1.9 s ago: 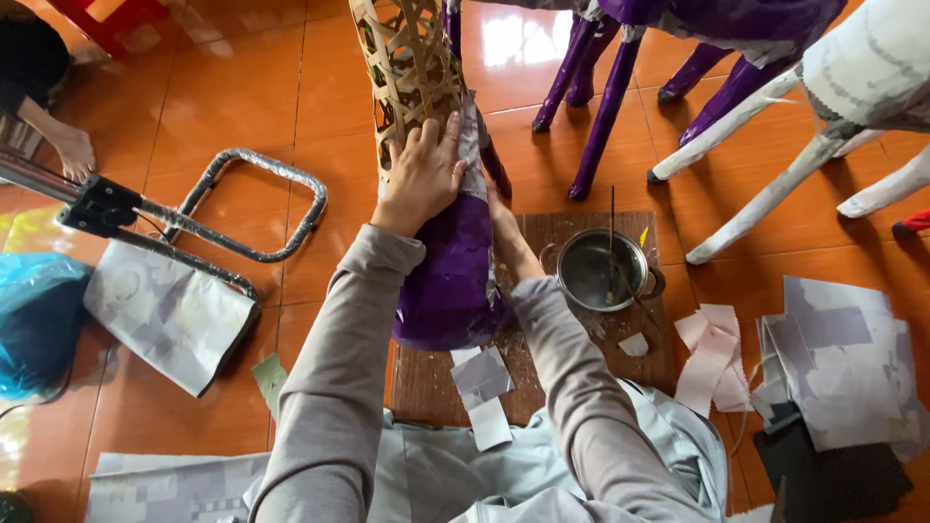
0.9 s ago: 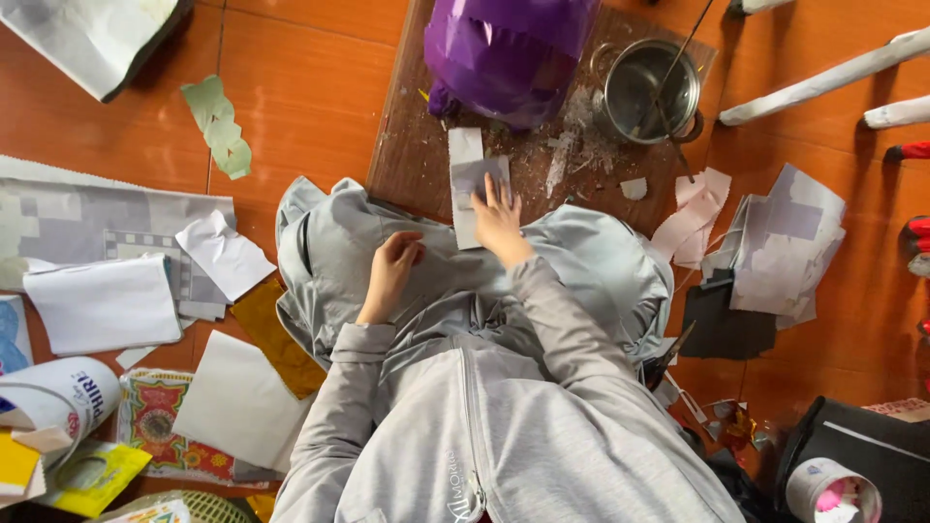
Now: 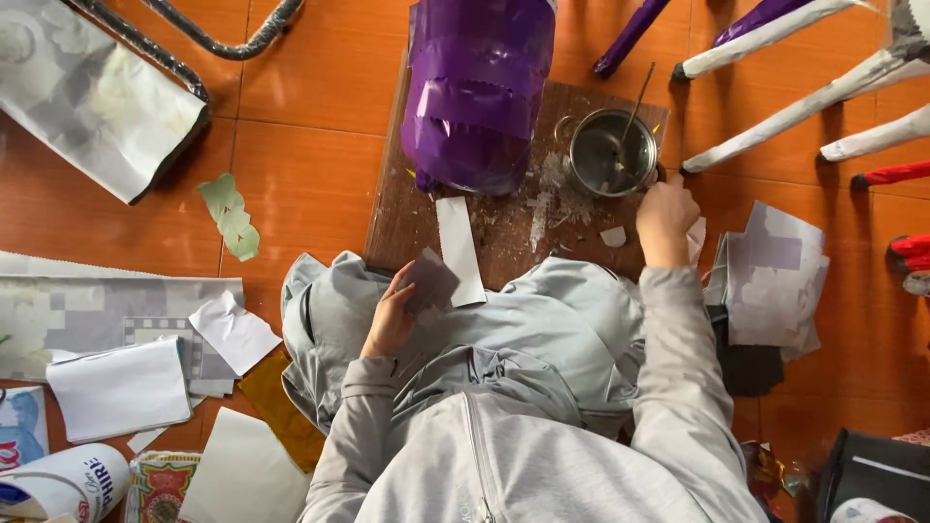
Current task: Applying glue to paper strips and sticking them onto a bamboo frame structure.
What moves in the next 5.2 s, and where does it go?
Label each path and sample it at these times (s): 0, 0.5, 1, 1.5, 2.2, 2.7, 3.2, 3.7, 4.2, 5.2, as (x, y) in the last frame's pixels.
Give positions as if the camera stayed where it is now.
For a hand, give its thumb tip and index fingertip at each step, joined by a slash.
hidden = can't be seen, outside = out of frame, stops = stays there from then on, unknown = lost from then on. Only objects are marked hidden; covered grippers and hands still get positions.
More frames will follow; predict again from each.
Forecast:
grey patterned paper piece: (429, 282) (434, 254) (431, 270) (419, 280) (401, 267) (393, 257) (396, 257) (411, 263) (398, 248) outside
glue applicator stick: (639, 163) (520, 278) (451, 303) (471, 276) (461, 292) (442, 310) (473, 287) (469, 258) (513, 264) (630, 167)
left hand: (413, 284)/(418, 261) (417, 261)/(433, 237) (433, 289)/(435, 262) (432, 309)/(425, 251) (380, 255)/(414, 223) (342, 247)/(407, 220) (378, 256)/(388, 215) (389, 261)/(399, 220) (371, 244)/(384, 202) outside
right hand: (654, 196)/(653, 201) (552, 308)/(538, 301) (499, 333)/(487, 315) (519, 308)/(508, 292) (507, 332)/(495, 318) (493, 345)/(479, 331) (508, 330)/(499, 311) (519, 301)/(505, 284) (545, 305)/(540, 284) (513, 197)/(531, 178)

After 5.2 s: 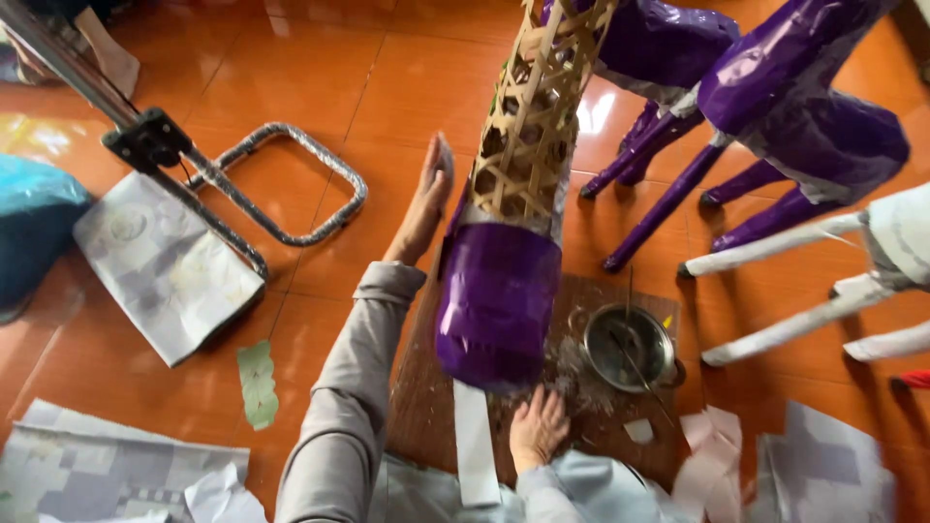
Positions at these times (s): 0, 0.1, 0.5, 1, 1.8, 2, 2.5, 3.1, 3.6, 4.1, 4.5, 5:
bamboo horse frame partly covered in purple paper: (513, 211) (513, 211) (513, 211) (513, 211) (513, 211) (513, 211) (513, 211) (505, 280) (509, 298) (514, 306) (515, 307) (491, 359)
grey patterned paper piece: (445, 163) (464, 172) (480, 171) hidden hidden hidden (469, 203) stops
left hand: (444, 178)/(436, 143) (456, 175)/(454, 145) (489, 183)/(478, 138) (487, 199)/(476, 136) (471, 174)/(475, 151) (456, 184)/(452, 160) (452, 282)/(464, 254) (441, 279)/(453, 257) (468, 373)/(460, 343) (459, 358)/(461, 345) (456, 360)/(458, 348) (443, 427)/(440, 421)
right hand: (525, 404)/(544, 386) (523, 409)/(541, 390) (523, 410)/(542, 385) (524, 409)/(541, 389) (523, 412)/(540, 393) (525, 415)/(542, 396) (528, 412)/(545, 393) (567, 309)/(561, 281) (515, 395)/(531, 376) (498, 387)/(502, 374) (524, 383)/(536, 366) (488, 465)/(494, 444)

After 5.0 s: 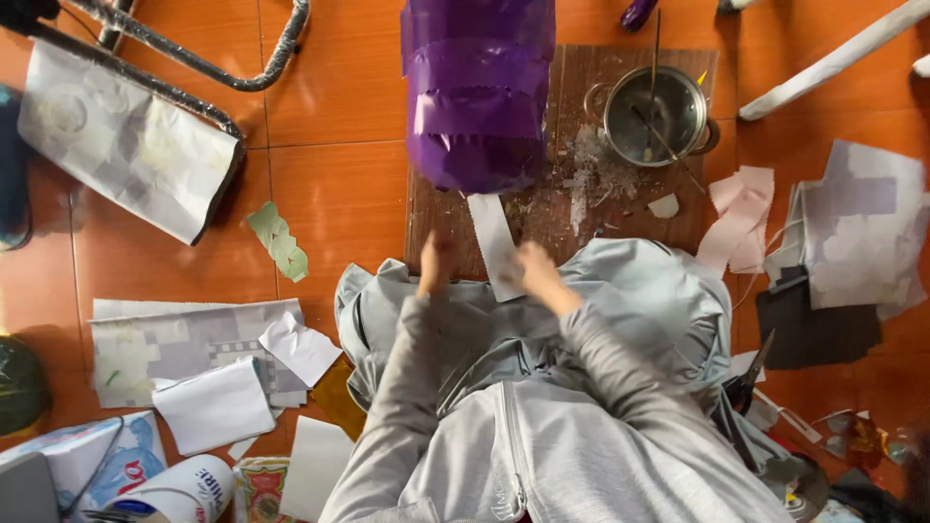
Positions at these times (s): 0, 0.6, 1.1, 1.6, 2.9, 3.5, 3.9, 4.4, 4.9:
purple paper strip with white back: (496, 245) (455, 267) (448, 261) (463, 266) (489, 249) (490, 241) (498, 247) (497, 249) (498, 257)
glue applicator stick: (668, 148) (668, 148) (631, 143) (604, 251) (520, 290) (549, 323) (510, 234) (521, 225) (664, 191)
left hand: (458, 241)/(455, 237) (475, 275)/(483, 266) (472, 267)/(479, 264) (481, 277)/(481, 263) (500, 281)/(508, 278) (495, 278)/(508, 272) (493, 276)/(510, 273) (490, 277)/(508, 274) (488, 277)/(503, 275)
right hand: (508, 269)/(512, 249) (501, 272)/(500, 257) (656, 164)/(650, 147) (631, 302)/(615, 290) (555, 316)/(546, 299) (587, 355)/(582, 341) (546, 275)/(529, 247) (553, 264)/(539, 239) (666, 238)/(672, 221)

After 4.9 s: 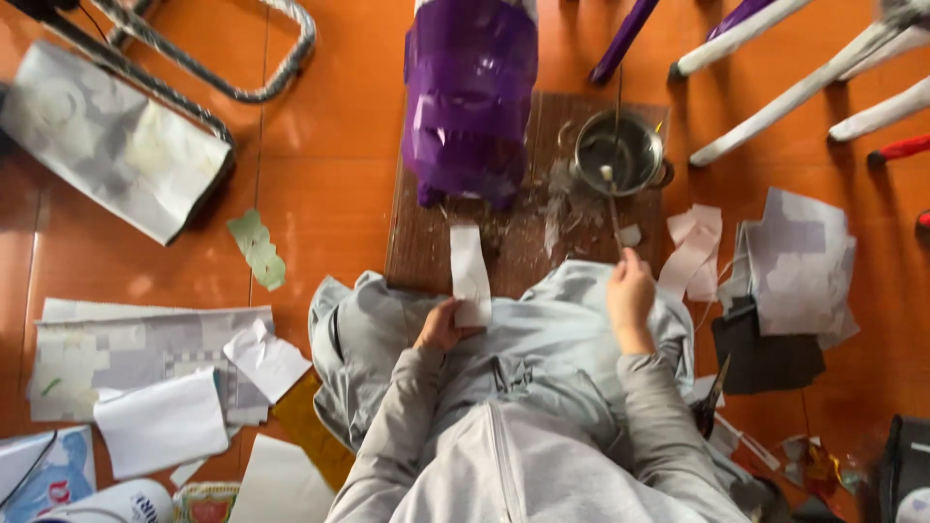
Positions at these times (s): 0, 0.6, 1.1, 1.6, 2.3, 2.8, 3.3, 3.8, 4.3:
bamboo horse frame partly covered in purple paper: (469, 94) (469, 94) (469, 94) (469, 94) outside (441, 136) stops
purple paper strip with white back: (469, 275) (492, 253) (489, 167) outside outside outside hidden hidden hidden
glue applicator stick: (615, 218) (615, 170) stops
left hand: (458, 296)/(472, 295) (465, 258)/(473, 245) (421, 146)/(421, 135) outside outside (331, 47)/(346, 33) (383, 239)/(392, 238) (365, 244)/(374, 242) (370, 251)/(380, 250)
right hand: (618, 259)/(622, 245) (499, 264)/(488, 253) (564, 191)/(553, 182) outside outside (550, 83)/(547, 68) (555, 229)/(569, 213) (682, 364)/(689, 362) (625, 365)/(631, 357)

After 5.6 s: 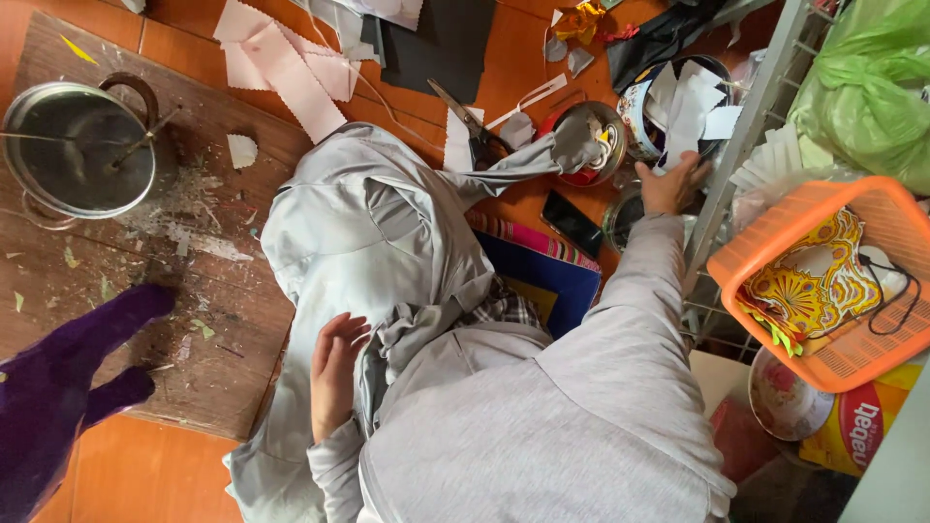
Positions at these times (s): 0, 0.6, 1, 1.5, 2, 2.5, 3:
bunch of serrated paper strips: (686, 116) (500, 102) (217, 375) (282, 383) (281, 365) (282, 355) (286, 326)
left hand: (343, 336)/(352, 314) (332, 339)/(340, 314) (267, 363)/(279, 339) (298, 389)/(301, 357) (306, 360)/(302, 342) (307, 352)/(311, 337) (318, 332)/(324, 316)
right hand: (643, 163)/(686, 152) (530, 126)/(535, 110) (326, 398)/(282, 387) (308, 334)/(315, 333) (306, 335)/(315, 325) (311, 323)/(317, 316) (315, 309)/(307, 303)

